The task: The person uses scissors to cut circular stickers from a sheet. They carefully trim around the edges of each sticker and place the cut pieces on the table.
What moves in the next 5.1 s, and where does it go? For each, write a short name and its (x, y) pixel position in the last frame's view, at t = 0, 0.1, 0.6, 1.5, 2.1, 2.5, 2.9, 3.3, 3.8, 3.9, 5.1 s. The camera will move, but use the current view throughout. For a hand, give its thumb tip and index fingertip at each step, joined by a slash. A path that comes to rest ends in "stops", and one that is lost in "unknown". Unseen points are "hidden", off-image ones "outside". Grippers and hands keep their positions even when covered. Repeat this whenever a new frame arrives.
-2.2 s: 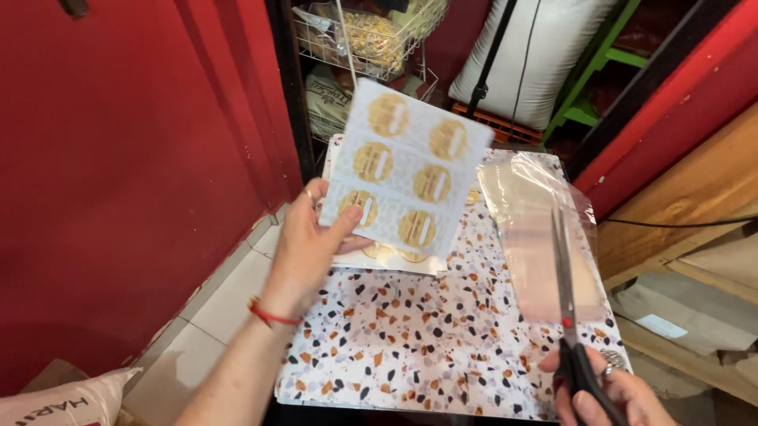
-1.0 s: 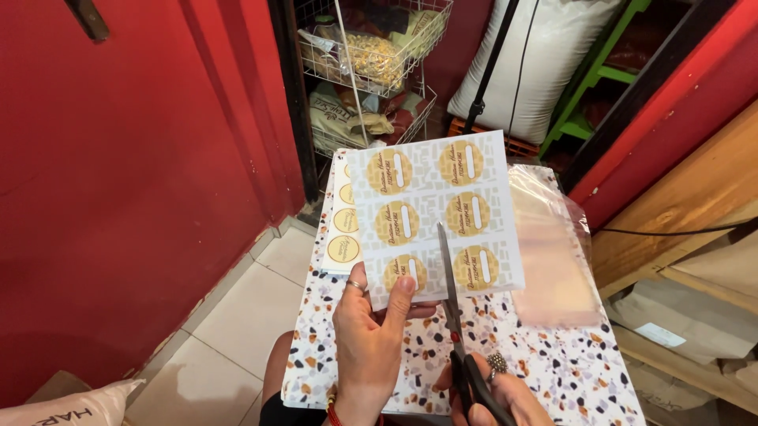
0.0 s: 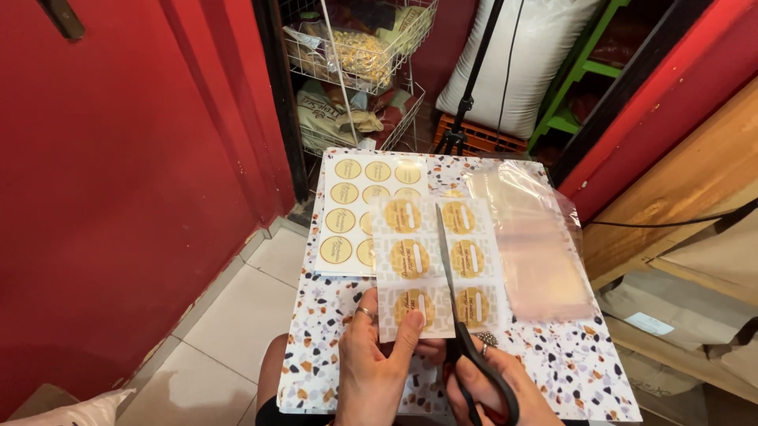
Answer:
black-handled scissors: (457, 319) (457, 322) (466, 291) (469, 304) (493, 332) (481, 321) (476, 320) (468, 317) (449, 304) (462, 305) (490, 333)
patterned sheet of gold stickers: (434, 267) (433, 268) (452, 275) (451, 286) (395, 185) (480, 235) (479, 241) (450, 256) (409, 269) (389, 252) hidden
two-sticker paper piece: hidden hidden hidden hidden hidden hidden hidden hidden (457, 266) (457, 266) (455, 236)
left hand: (418, 319)/(404, 296) (418, 318)/(403, 295) (430, 329)/(410, 305) (436, 337)/(427, 314) (368, 233)/(355, 199) (431, 261)/(430, 207) (432, 263)/(424, 204) (429, 273)/(420, 216) (406, 272)/(400, 224) (387, 257)/(380, 221) (423, 244)/(423, 208)
right hand: (462, 363)/(430, 357) (457, 366)/(425, 353) (482, 331)/(469, 378) (471, 331)/(454, 363) (508, 360)/(486, 363) (510, 385)/(475, 381) (499, 384)/(473, 380) (485, 379)/(467, 379) (459, 355)/(452, 366) (474, 352)/(459, 364) (516, 403)/(491, 397)

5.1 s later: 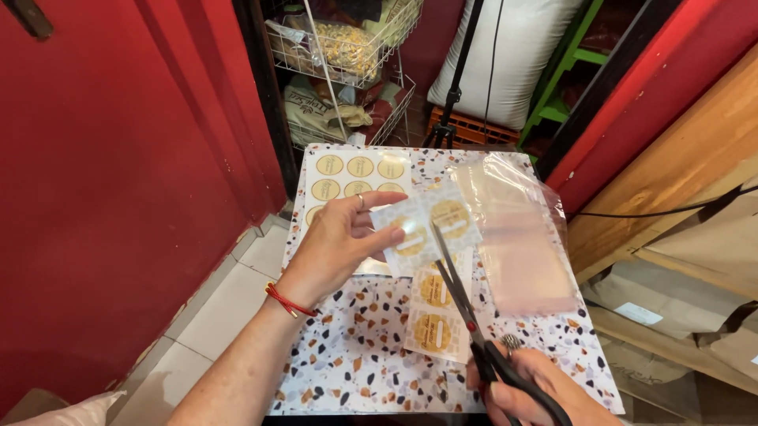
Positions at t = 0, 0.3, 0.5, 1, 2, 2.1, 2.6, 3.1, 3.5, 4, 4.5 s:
black-handled scissors: (471, 325) (459, 311) (459, 312) (452, 306) (513, 299) (524, 284) (494, 229) (479, 231) (470, 230) (461, 230) (465, 222)
two-sticker paper piece: (428, 228) (427, 239) (425, 240) (428, 252) (414, 262) (417, 260) (431, 274) (417, 281) (410, 282) (407, 282) (409, 275)
left hand: (399, 238)/(401, 201) (400, 249)/(398, 214) (398, 249)/(395, 214) (403, 262)/(398, 224) (422, 280)/(396, 247) (415, 272)/(398, 241) (439, 286)/(431, 243) (417, 292)/(406, 251) (420, 295)/(408, 255) (409, 292)/(405, 252) (409, 288)/(407, 249)
right hand: (496, 394)/(473, 389) (479, 372)/(460, 374) (472, 373)/(461, 375) (461, 359)/(454, 369) (512, 352)/(502, 355) (511, 342)/(503, 336) (458, 295)/(471, 268) (445, 300)/(457, 272) (439, 300)/(449, 271) (434, 299)/(442, 270) (434, 292)/(444, 263)

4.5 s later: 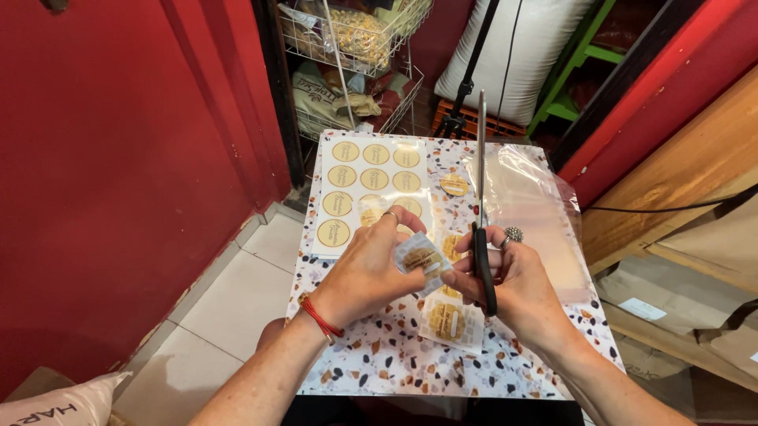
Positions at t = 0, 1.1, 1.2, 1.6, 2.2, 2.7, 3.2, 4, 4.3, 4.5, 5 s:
black-handled scissors: (478, 211) (482, 204) (482, 204) (489, 198) (514, 229) (537, 256) (507, 297) (436, 291) (429, 289) (421, 285) (401, 255)
two-sticker paper piece: (423, 262) (428, 252) (429, 249) (433, 245) (373, 223) (370, 213) hidden hidden hidden hidden hidden
patterned gold sticker strip: (451, 302) (451, 302) (451, 302) (451, 302) (451, 302) (467, 288) (416, 192) (382, 220) (372, 221) (355, 226) (327, 231)
left hand: (422, 274)/(420, 236) (421, 259)/(416, 230) (436, 256)/(422, 232) (421, 224)/(411, 212) (369, 199)/(372, 186) (443, 258)/(443, 234) (362, 206)/(348, 188) (350, 257)/(343, 242) (343, 258)/(335, 238) (340, 256)/(334, 238) (326, 252)/(327, 244)
right hand: (446, 280)/(456, 251) (452, 269)/(462, 245) (452, 269)/(462, 244) (455, 263)/(465, 239) (495, 288)/(492, 273) (520, 316)/(513, 300) (507, 368)/(492, 352) (443, 351)/(428, 346) (433, 351)/(432, 353) (424, 338)/(424, 345) (404, 299)/(424, 318)

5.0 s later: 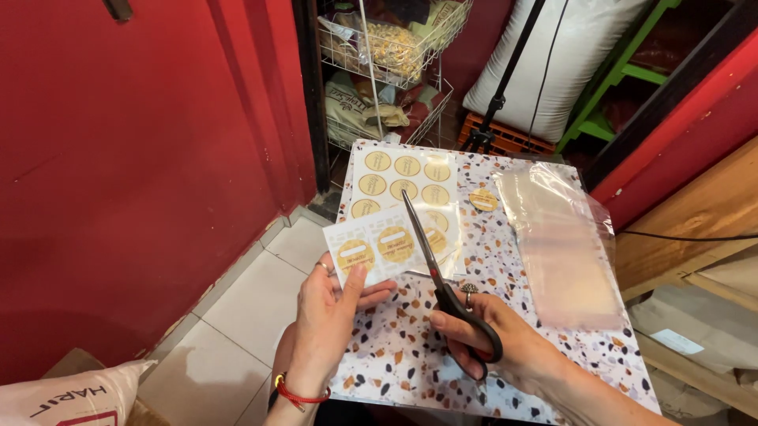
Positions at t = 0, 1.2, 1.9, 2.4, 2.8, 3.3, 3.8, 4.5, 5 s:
black-handled scissors: (435, 273) (433, 302) (484, 254) (592, 256) (522, 328) (511, 317) stops
patterned gold sticker strip: (374, 250) (385, 243) (422, 266) (495, 276) (528, 255) (514, 261) (512, 261) (515, 266) (514, 268)
single gold sticker cutout: hidden (428, 233) (432, 250) (436, 263) stops
left hand: (361, 266)/(361, 257) (395, 260)/(398, 270) (417, 292)/(419, 287) (464, 293)/(464, 280) (494, 279)/(500, 273) (488, 287)/(489, 296) (486, 285)/(488, 294) (486, 290)/(493, 287) (487, 291)/(492, 292)
right hand: (436, 319)/(454, 340) (433, 359)/(438, 368) (469, 301)/(462, 297) (535, 304)/(530, 290) (525, 403)/(486, 372) (514, 383)/(476, 357) (498, 375)/(480, 363) (500, 372)/(482, 362) (501, 370)/(485, 359)

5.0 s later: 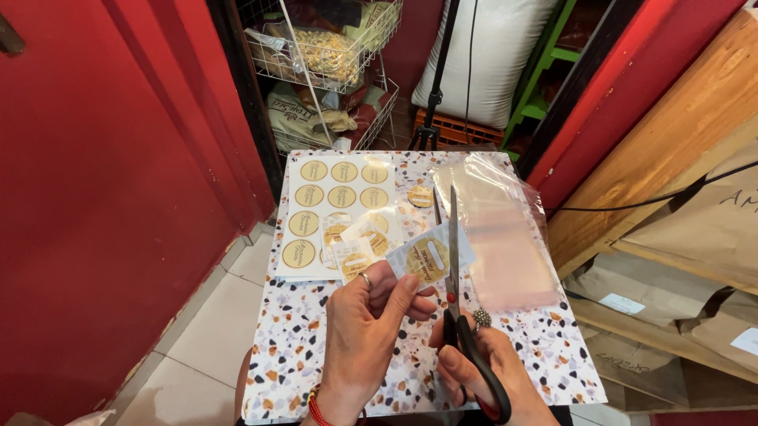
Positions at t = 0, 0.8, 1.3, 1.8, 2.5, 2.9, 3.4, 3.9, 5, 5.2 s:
black-handled scissors: (452, 297) (455, 296) (456, 297) (455, 298) (459, 293) (458, 298) (463, 300) (462, 303) (466, 306) (467, 306)
patterned gold sticker strip: (429, 258) (430, 262) (430, 266) (429, 269) (439, 262) (436, 265) (437, 271) (437, 272) (435, 281) (436, 282)
left hand: (416, 282)/(424, 282) (415, 287)/(425, 288) (412, 290)/(422, 284) (409, 290)/(417, 289) (436, 287)/(439, 307) (428, 290)/(437, 301) (428, 293)/(436, 304) (432, 286)/(441, 301) (429, 291)/(437, 305) (428, 293)/(435, 310)
right hand: (444, 355)/(433, 346) (448, 354)/(435, 344) (450, 357)/(439, 346) (453, 358)/(441, 347) (450, 351)/(432, 336) (449, 360)/(439, 344) (455, 361)/(446, 353) (455, 364)/(444, 352) (467, 370)/(454, 357) (469, 370)/(454, 353)

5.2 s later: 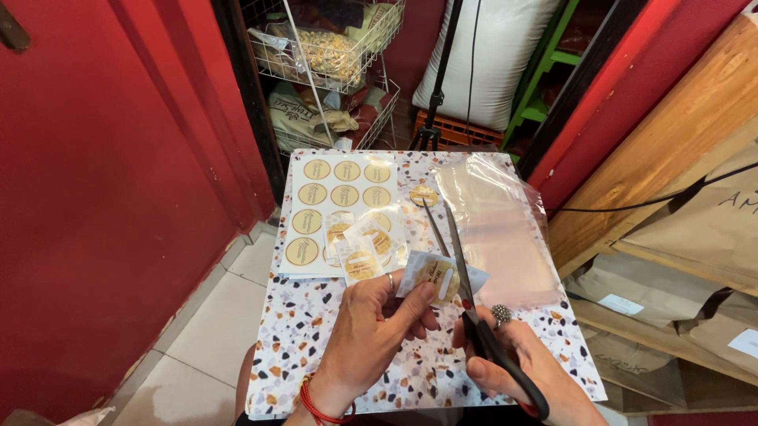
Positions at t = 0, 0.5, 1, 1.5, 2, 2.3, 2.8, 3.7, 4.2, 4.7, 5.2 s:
patterned gold sticker strip: (438, 279) (452, 270) (447, 266) (439, 267) (441, 271) (442, 272) (445, 267) (448, 264) (447, 268) (449, 272) (450, 278)
left hand: (431, 290)/(436, 307) (445, 294)/(455, 301) (444, 287)/(451, 302) (434, 285)/(439, 306) (435, 290)/(439, 313) (436, 292)/(437, 317) (434, 287)/(437, 309) (448, 283)/(454, 303) (447, 284)/(450, 306) (444, 289)/(456, 297) (445, 294)/(451, 312)
right hand: (470, 367)/(454, 351) (477, 362)/(472, 365) (471, 356)/(470, 362) (469, 356)/(455, 346) (470, 360)/(461, 347) (473, 360)/(463, 348) (480, 354)/(477, 364) (472, 362)/(457, 347) (475, 362)/(461, 346) (483, 367)/(466, 346) (488, 367)/(470, 346)

